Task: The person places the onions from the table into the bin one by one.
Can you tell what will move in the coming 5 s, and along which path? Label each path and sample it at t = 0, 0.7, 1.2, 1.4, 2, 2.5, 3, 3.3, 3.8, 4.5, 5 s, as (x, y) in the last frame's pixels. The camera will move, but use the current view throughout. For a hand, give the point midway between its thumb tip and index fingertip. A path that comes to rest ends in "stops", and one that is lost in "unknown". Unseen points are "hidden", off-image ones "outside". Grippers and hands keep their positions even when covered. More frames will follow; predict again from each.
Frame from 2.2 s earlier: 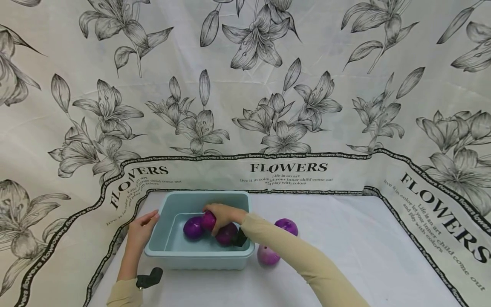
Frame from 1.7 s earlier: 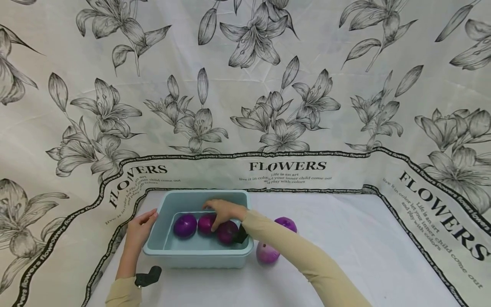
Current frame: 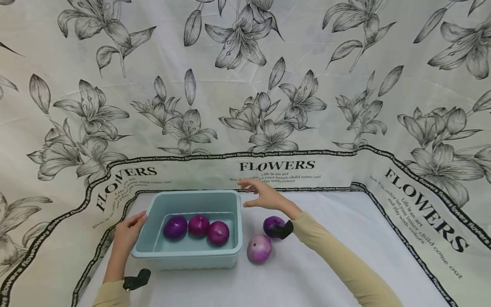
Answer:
right hand: (248, 193) (266, 210) (267, 226) (266, 230) (263, 241) (261, 248) (260, 251) (260, 251) (260, 252) (258, 251) (263, 241)

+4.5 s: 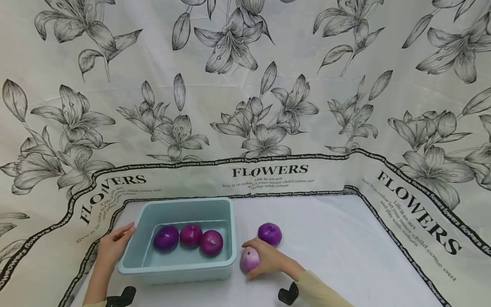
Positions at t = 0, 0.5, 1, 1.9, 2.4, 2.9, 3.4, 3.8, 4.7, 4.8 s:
pale pink-purple onion: (250, 260) (255, 248) (252, 225) (226, 203) (204, 202) (194, 213) (193, 216) (195, 222) (202, 223) (202, 223)
right hand: (253, 260) (258, 249) (254, 225) (227, 204) (206, 204) (198, 214) (197, 219) (200, 225) (208, 208) (212, 201)

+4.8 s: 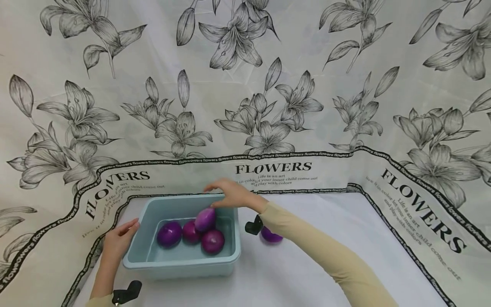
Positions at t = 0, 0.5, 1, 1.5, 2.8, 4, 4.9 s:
deep purple onion: (272, 234) (272, 234) (272, 234) (272, 234) (271, 230) (268, 233) (262, 217)
right hand: (216, 198) (239, 193) (255, 199) (266, 208) (273, 228) (271, 234) (263, 216)

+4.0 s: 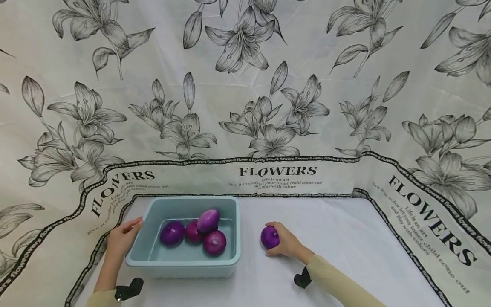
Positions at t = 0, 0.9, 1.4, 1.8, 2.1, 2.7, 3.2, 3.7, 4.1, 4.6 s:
deep purple onion: (270, 237) (264, 220) (249, 207) (225, 206) (206, 207) (186, 223) (186, 244) (186, 245) (188, 252) (188, 252)
right hand: (273, 238) (266, 219) (250, 208) (227, 206) (209, 210) (191, 225) (194, 247) (195, 248) (193, 243) (209, 204)

